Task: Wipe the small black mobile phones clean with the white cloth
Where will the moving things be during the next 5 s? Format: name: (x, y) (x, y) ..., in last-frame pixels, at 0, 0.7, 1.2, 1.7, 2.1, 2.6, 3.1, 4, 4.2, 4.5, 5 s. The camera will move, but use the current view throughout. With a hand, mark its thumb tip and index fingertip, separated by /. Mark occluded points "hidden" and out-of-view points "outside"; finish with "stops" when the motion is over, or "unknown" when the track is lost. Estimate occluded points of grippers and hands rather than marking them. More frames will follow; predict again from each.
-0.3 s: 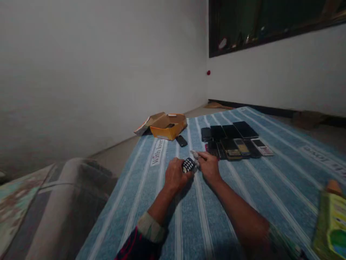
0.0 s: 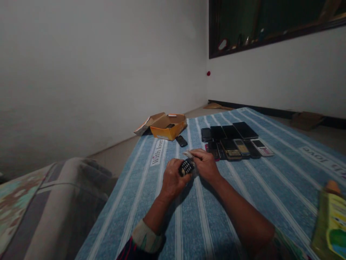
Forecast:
black phone with white keys: (186, 168) (184, 167) (184, 167) (180, 164) (179, 164) (180, 165) (179, 164) (198, 160) (202, 159) (200, 156) (197, 152)
white cloth: (190, 157) (186, 160) (187, 160) (193, 161) (187, 164) (187, 165) (187, 166) (206, 179) (207, 177) stops
left hand: (188, 173)/(186, 165) (185, 171)/(183, 165) (184, 171)/(183, 165) (182, 169)/(180, 164) (181, 169)/(180, 164) (181, 170)/(180, 164) (178, 169)/(178, 165) (193, 161)/(196, 160) (199, 159)/(200, 160) (204, 158)/(204, 159) (200, 154)/(193, 154)
right hand: (194, 157)/(185, 154) (192, 162)/(181, 160) (192, 162)/(181, 160) (196, 160)/(187, 156) (192, 165)/(180, 163) (192, 166)/(182, 164) (193, 168)/(183, 167) (209, 176)/(201, 175) (208, 175)/(201, 174) (207, 173)/(202, 173) (206, 172)/(202, 173)

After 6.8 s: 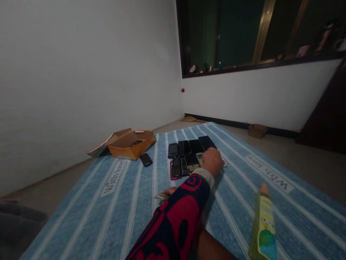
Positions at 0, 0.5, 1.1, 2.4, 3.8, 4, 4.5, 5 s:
small black keypad phone: (146, 160) (146, 160) (147, 160) (157, 206) (155, 209) (154, 209) (152, 211) (152, 213)
white cloth: hidden (165, 198) (164, 204) (172, 202) (162, 199) (161, 199) (157, 204) (158, 201)
left hand: (220, 161)/(216, 156) (178, 148)/(175, 148) (149, 158)/(142, 162) (151, 223)/(153, 194) (150, 221)/(149, 212) (151, 221)/(149, 212) stops

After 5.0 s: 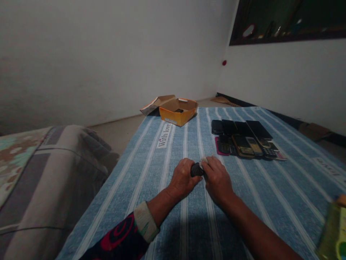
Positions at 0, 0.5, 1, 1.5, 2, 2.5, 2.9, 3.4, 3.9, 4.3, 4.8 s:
small black keypad phone: (197, 170) (196, 170) (200, 166) (200, 166) (206, 165) stops
white cloth: (203, 162) (202, 162) (201, 167) (217, 176) (212, 175) (215, 177) (213, 178) (213, 180) (211, 177) (211, 178) (209, 174)
left hand: (197, 176)/(195, 169) (198, 175)/(195, 169) (198, 173)/(195, 169) (199, 172)/(197, 163) (215, 181)/(214, 173) (214, 187)/(215, 169) (211, 188)/(212, 175) (214, 189)/(211, 175) (216, 190)/(216, 184) (215, 185)/(215, 184) (220, 187)/(214, 173)
right hand: (208, 171)/(199, 162) (204, 171)/(198, 163) (202, 177)/(196, 170) (216, 176)/(212, 168) (213, 176)/(212, 165) (216, 176)/(217, 163) (215, 187)/(213, 166) (219, 183)/(216, 168) (214, 182)/(214, 168) (215, 178)/(211, 171) (217, 178)/(213, 175)

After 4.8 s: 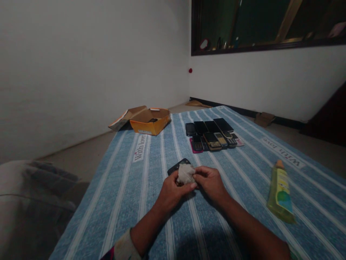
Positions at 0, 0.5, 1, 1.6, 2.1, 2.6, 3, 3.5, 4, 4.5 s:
white cloth: (186, 175) (187, 175) (186, 172) (187, 172) (187, 183) (183, 188) (186, 192) (185, 187) (189, 178) (186, 177)
left hand: (195, 184)/(191, 173) (185, 178)/(188, 177) (181, 173)/(184, 170) (181, 171)/(182, 167) (181, 171)/(183, 171) (184, 172)/(183, 180) (189, 176)/(186, 185) (184, 176)/(185, 180) (195, 186)/(195, 177) (190, 185)/(190, 183)
right hand: (193, 176)/(190, 175) (194, 177)/(193, 175) (197, 175)/(196, 171) (199, 175)/(198, 170) (196, 184)/(194, 180) (188, 193)/(186, 188) (185, 196)/(183, 190) (184, 191)/(185, 185) (189, 184)/(187, 175) (191, 173)/(190, 174)

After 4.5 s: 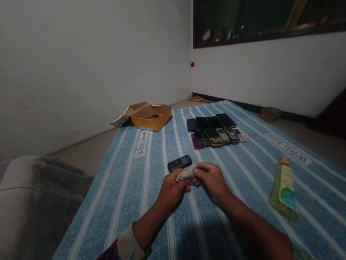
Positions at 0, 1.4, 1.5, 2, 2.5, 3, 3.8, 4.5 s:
white cloth: (187, 173) (183, 170) (183, 169) (186, 163) (194, 159) (193, 160) (195, 160) (192, 157)
yellow-green spray bottle: (284, 189) (284, 189) (284, 189) (284, 189) (278, 184) (245, 187) (235, 193) (235, 192)
left hand: (190, 181)/(191, 179) (183, 173)/(182, 171) (185, 172)/(183, 170) (189, 170)/(186, 167) (197, 164)/(195, 162) (195, 164)/(195, 161) (196, 164)/(197, 161) (195, 159)/(195, 157)
right hand: (192, 169)/(191, 170) (193, 174)/(191, 178) (193, 174)/(192, 177) (263, 152)/(266, 146) (252, 151)/(263, 137) (220, 160)/(217, 142) (217, 163)/(206, 148) (216, 157)/(207, 143)

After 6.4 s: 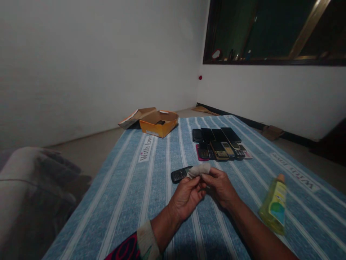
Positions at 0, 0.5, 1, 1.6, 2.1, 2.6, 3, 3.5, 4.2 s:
white cloth: (200, 170) (204, 164) (188, 166) (182, 174) (182, 174) (180, 175) (178, 176) (179, 178) (182, 177)
left hand: (202, 177)/(201, 175) (201, 182)/(201, 187) (180, 183)/(176, 175) (181, 184)/(178, 178) stops
right hand: (201, 177)/(197, 170) (203, 162)/(202, 165) (194, 169)/(191, 170) (187, 178)/(185, 179) (188, 174)/(185, 176) (187, 178)/(184, 179) (185, 180)/(180, 181) (187, 182)/(182, 182) (188, 177)/(184, 180)

